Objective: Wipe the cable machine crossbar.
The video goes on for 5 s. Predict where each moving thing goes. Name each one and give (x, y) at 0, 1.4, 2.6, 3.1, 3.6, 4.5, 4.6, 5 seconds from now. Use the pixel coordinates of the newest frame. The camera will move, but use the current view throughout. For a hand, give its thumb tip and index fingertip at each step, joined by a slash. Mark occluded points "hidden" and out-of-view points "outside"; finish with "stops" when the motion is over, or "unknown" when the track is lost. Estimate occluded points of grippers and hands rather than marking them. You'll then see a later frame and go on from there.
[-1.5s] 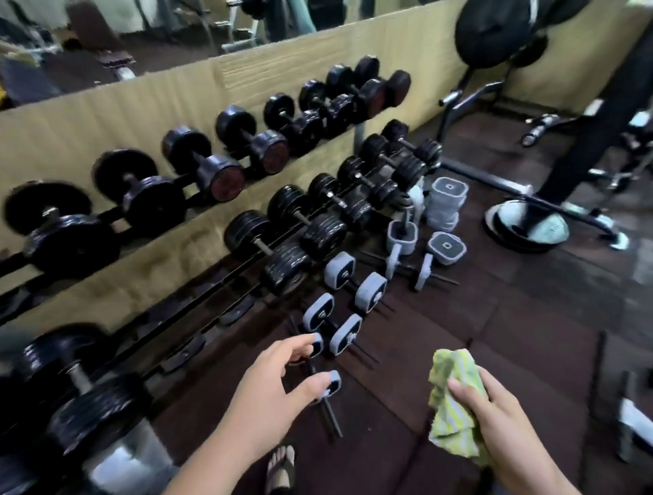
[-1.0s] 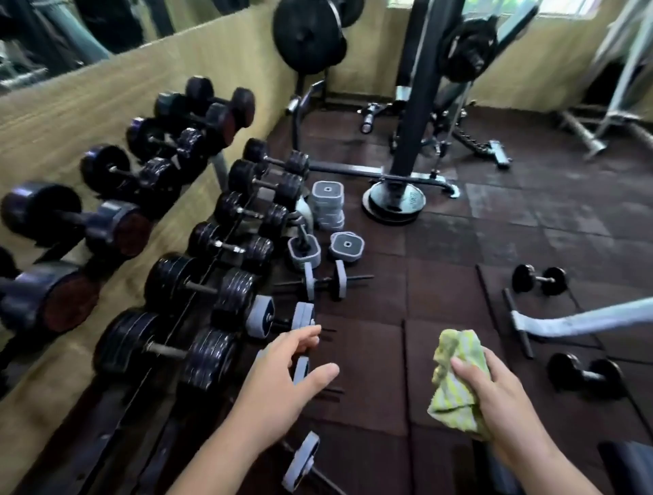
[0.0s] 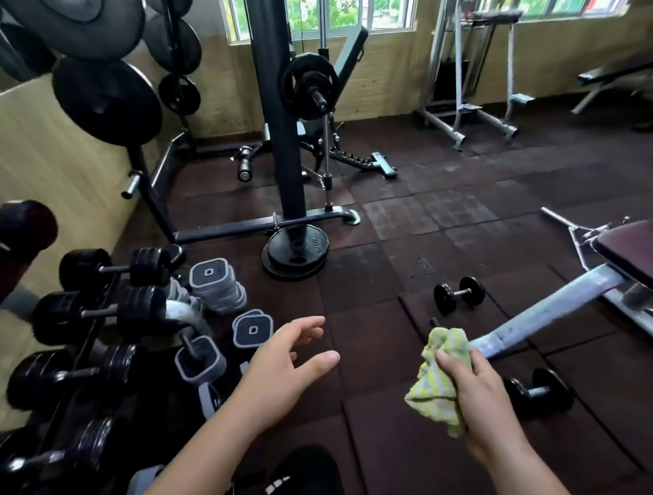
yellow-green striped rag: (440, 381) (396, 141) (413, 92) (413, 71) (384, 63) (316, 52) (307, 51) (294, 62)
left hand: (333, 356)/(325, 318) (366, 124)/(365, 120) (394, 79)/(392, 81) (397, 64)/(393, 63) (369, 58)/(364, 59) (314, 49)/(307, 49) (308, 52)/(301, 51) (301, 62)/(293, 60)
right hand: (436, 355)/(432, 355) (397, 133)/(396, 133) (412, 87)/(412, 88) (411, 67)/(410, 66) (382, 60)/(380, 59) (312, 47)/(308, 47) (305, 47)/(300, 45) (297, 63)/(291, 67)

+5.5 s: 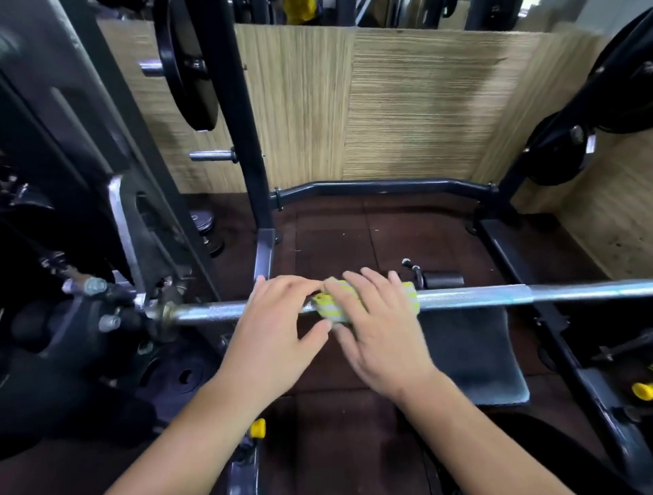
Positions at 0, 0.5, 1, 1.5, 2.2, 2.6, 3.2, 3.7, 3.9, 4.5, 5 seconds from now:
yellow-green striped rag: (365, 299) (363, 300) (296, 300) (266, 301) (226, 314) (278, 306) (345, 303) (444, 295) (563, 287) (626, 283) (645, 267)
left hand: (327, 322)/(323, 285) (293, 343)/(279, 298) (212, 348)/(208, 286) (186, 360)/(196, 285) (180, 363)/(199, 287) (190, 349)/(212, 277) (318, 322)/(329, 277) (398, 304)/(398, 278) (430, 302)/(429, 278) (461, 303)/(460, 283) (559, 299)/(540, 286)
right hand: (341, 323)/(339, 285) (332, 324)/(329, 288) (261, 325)/(258, 290) (243, 329)/(239, 295) (223, 328)/(221, 299) (220, 330)/(219, 298) (349, 321)/(345, 284) (427, 313)/(426, 282) (544, 294)/(546, 273) (598, 277)/(587, 270) (625, 267)/(610, 261)

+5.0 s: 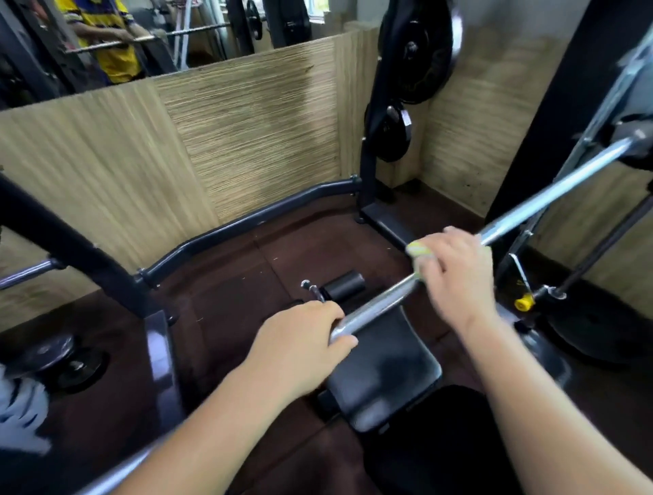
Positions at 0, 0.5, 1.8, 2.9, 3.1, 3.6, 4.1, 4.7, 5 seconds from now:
yellow-green striped rag: (428, 252) (440, 241) (567, 167) (532, 182) (488, 212) (417, 266) (362, 312) (263, 377) (205, 423)
left hand: (359, 332)/(346, 320) (400, 305)/(383, 294) (518, 224)/(515, 203) (471, 244)/(472, 222) (459, 255)/(459, 233) (402, 299)/(394, 282) (309, 363)/(299, 332) (125, 488)/(112, 459) (129, 491)/(110, 475)
right hand: (413, 260)/(405, 256) (436, 243)/(435, 238) (567, 166)/(558, 169) (532, 179)/(527, 187) (480, 216)/(476, 210) (418, 267)/(410, 256) (344, 337)/(330, 311) (258, 403)/(239, 364) (191, 448)/(172, 412)

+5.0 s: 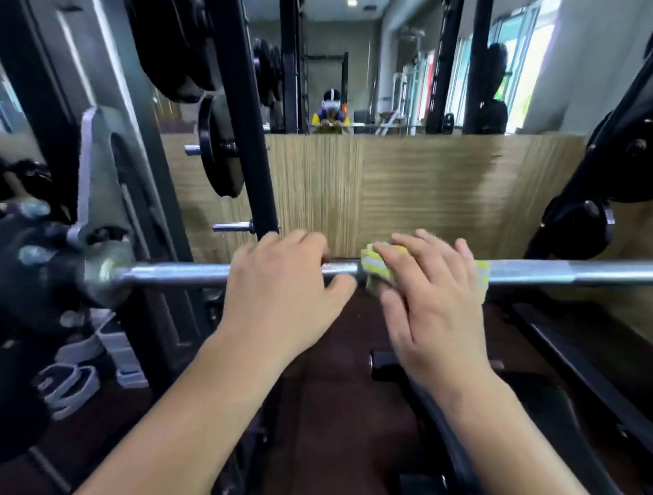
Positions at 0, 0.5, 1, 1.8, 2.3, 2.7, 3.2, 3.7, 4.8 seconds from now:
yellow-green striped rag: (408, 268) (395, 268) (453, 280) (211, 275) (246, 270) (516, 275) (534, 264) (404, 262) outside
left hand: (343, 269)/(323, 264) (339, 279)/(315, 276) (263, 293)/(243, 286) (169, 300)/(163, 270) (203, 297)/(192, 262) (285, 302)/(270, 270) (377, 285)/(369, 264) (371, 270)/(362, 258) unknown
right hand: (388, 283)/(384, 247) (371, 285)/(374, 247) (408, 290)/(414, 252) (220, 301)/(209, 254) (239, 291)/(229, 252) (486, 288)/(499, 251) (526, 281)/(520, 252) (389, 268)/(390, 258) unknown

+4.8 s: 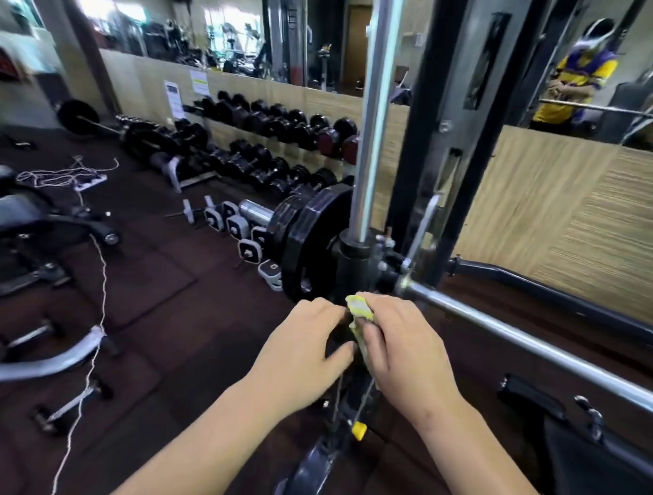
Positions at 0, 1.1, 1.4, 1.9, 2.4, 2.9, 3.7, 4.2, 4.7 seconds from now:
yellow-green striped rag: (360, 314) (226, 212) (246, 194) (251, 205) (263, 206) (263, 208) (258, 212) (260, 207) (268, 207)
left hand: (346, 343)/(343, 324) (210, 214)/(220, 204) (232, 203)/(242, 191) (231, 210)/(254, 198) (230, 204)/(253, 192) (230, 203)/(258, 191) (233, 206)/(258, 198) stops
right hand: (358, 320)/(347, 295) (224, 213)/(230, 204) (246, 195)/(252, 184) (234, 204)/(246, 198) (260, 196)/(274, 208) (254, 210)/(268, 202) (248, 215)/(261, 205) (254, 204)/(268, 205) (262, 197)/(278, 210)

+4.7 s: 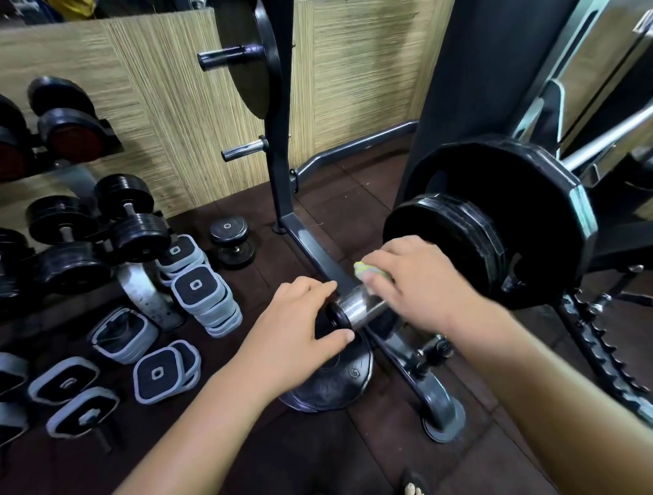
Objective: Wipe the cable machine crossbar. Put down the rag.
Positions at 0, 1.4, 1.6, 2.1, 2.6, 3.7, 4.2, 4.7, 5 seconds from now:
yellow-green striped rag: (371, 274) (237, 349) (139, 396) outside outside hidden hidden hidden hidden
left hand: (354, 331)/(339, 274) (245, 389)/(209, 334) (159, 425)/(112, 377) outside unknown
right hand: (365, 269)/(365, 264) (218, 343)/(220, 330) (105, 390)/(129, 378) outside outside unknown

